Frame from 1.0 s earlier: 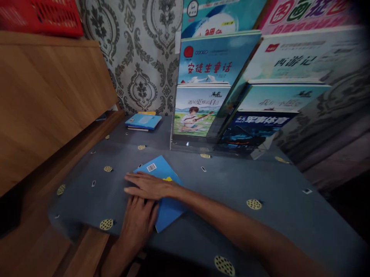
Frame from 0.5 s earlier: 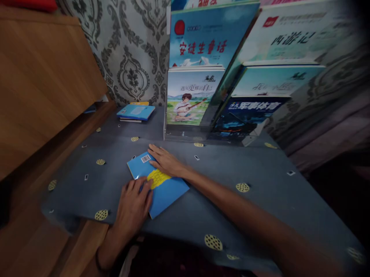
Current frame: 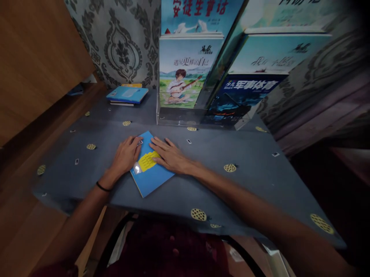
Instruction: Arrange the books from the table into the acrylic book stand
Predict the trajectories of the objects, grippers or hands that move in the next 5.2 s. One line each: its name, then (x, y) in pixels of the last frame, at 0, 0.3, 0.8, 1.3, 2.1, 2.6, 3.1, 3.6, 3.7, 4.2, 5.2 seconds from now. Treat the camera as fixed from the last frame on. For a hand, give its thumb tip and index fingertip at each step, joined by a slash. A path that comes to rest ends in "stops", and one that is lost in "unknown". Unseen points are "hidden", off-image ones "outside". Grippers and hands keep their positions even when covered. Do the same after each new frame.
blue book with yellow heart: (149, 162) (149, 162) (154, 179) (161, 197) (169, 163) stops
left hand: (140, 145)/(144, 139) (140, 145)/(143, 139) (137, 182)/(133, 163) (139, 198)/(149, 184) (147, 160)/(144, 165) (148, 166)/(142, 140) (149, 166)/(145, 145) (160, 140)/(168, 132) (162, 138)/(172, 132) (163, 138)/(170, 134) (164, 133)/(169, 132)
right hand: (151, 159)/(147, 145) (159, 181)/(153, 160) (167, 181)/(160, 171) (184, 179)/(171, 185) (184, 157)/(189, 164) (143, 168)/(139, 153) (161, 149)/(157, 137) (172, 145)/(167, 135) (174, 146)/(169, 136) (184, 165)/(174, 152) (179, 190)/(169, 167)

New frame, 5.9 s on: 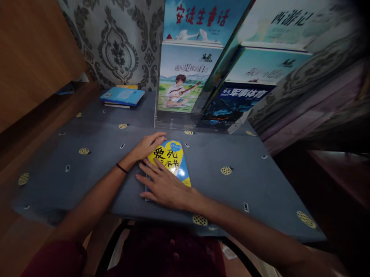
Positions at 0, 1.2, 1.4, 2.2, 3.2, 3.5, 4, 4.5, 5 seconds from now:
left hand: (163, 137)/(167, 135) (164, 139)/(167, 136) (164, 139)/(167, 136) (151, 151)/(152, 142) (152, 158)/(147, 142) (153, 158)/(147, 141) (155, 155)/(154, 143) (154, 156)/(152, 144) (155, 149)/(151, 140)
right hand: (138, 196)/(136, 176) (151, 227)/(141, 207) (159, 220)/(149, 199) (185, 185)/(179, 172) (161, 152)/(157, 142) (171, 152)/(166, 141) (181, 161)/(175, 149) (194, 214)/(179, 201) (189, 201)/(180, 185)

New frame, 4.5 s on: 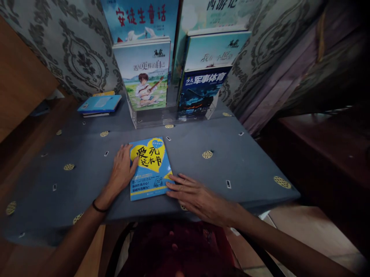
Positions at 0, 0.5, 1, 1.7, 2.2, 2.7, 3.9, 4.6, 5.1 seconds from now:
blue book with yellow heart: (150, 167) (151, 165) (154, 166) (150, 137) (149, 143) (147, 143) (204, 79) (202, 92) (201, 97)
right hand: (179, 202)/(164, 193) (174, 191)/(164, 178) (174, 186)/(167, 172) (169, 142)/(165, 131) (167, 154)/(169, 136) (169, 151)/(167, 134) (216, 88)/(216, 74) (217, 99)/(216, 92) (220, 101)/(217, 92)

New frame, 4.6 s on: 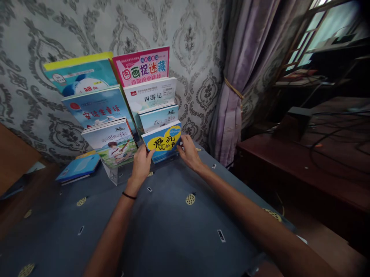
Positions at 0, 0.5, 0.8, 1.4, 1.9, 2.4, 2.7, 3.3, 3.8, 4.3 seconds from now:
left hand: (153, 149)/(152, 147) (156, 152)/(148, 149) (158, 150)/(147, 147) (156, 150)/(148, 148) (156, 150)/(148, 146) (156, 150)/(148, 146) (156, 151)/(148, 147) (151, 146)/(145, 134) (143, 156)/(147, 155) (150, 158)/(151, 159)
right hand: (178, 146)/(175, 141) (181, 146)/(176, 140) (180, 145)/(176, 138) (180, 146)/(176, 141) (180, 148)/(176, 141) (180, 148)/(180, 135) (166, 162)/(156, 155) (165, 164)/(155, 156) (164, 164)/(156, 156) (165, 164)/(158, 158)

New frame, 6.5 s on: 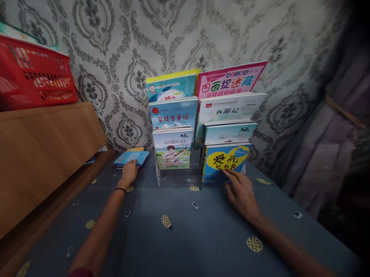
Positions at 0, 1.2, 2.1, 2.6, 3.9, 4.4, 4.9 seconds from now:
light blue book with girl on cover: (131, 158) (133, 211) (141, 226) (143, 228) (157, 231) (179, 250) (174, 246)
left hand: (138, 165)/(137, 163) (148, 226)/(152, 220) (134, 211)/(134, 199) (124, 216)/(125, 204) (140, 212)/(136, 221) (147, 224)/(147, 225) (144, 232)/(141, 202)
right hand: (226, 182)/(220, 169) (226, 182)/(221, 171) (147, 237)/(140, 218) (148, 210)/(148, 195) (181, 215)/(177, 200) (183, 208)/(185, 213) (145, 234)/(138, 229)

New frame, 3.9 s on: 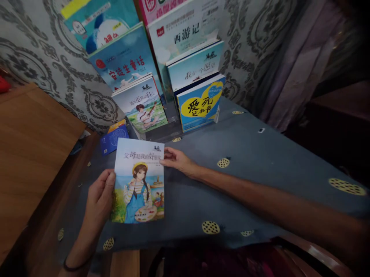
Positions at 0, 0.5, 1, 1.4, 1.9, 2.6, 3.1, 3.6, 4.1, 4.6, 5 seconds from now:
light blue book with girl on cover: (139, 180) (166, 186) (163, 186) stops
left hand: (118, 172)/(120, 180) (137, 179)/(140, 179) (141, 185)/(130, 166) (149, 185)/(138, 166) (153, 184)/(147, 165) (199, 234)/(202, 201) (156, 176)/(158, 167) (156, 177)/(158, 167) (164, 195)/(168, 181) (166, 202)/(171, 193) (166, 201)/(171, 186)
right hand: (159, 163)/(157, 154) (166, 158)/(169, 161) (140, 186)/(134, 185) (144, 176)/(140, 168) (170, 161)/(163, 155) (169, 160)/(163, 155) (170, 184)/(164, 167) (158, 258)/(150, 218) (184, 211)/(169, 190) (129, 196)/(132, 176) (151, 174)/(154, 157)

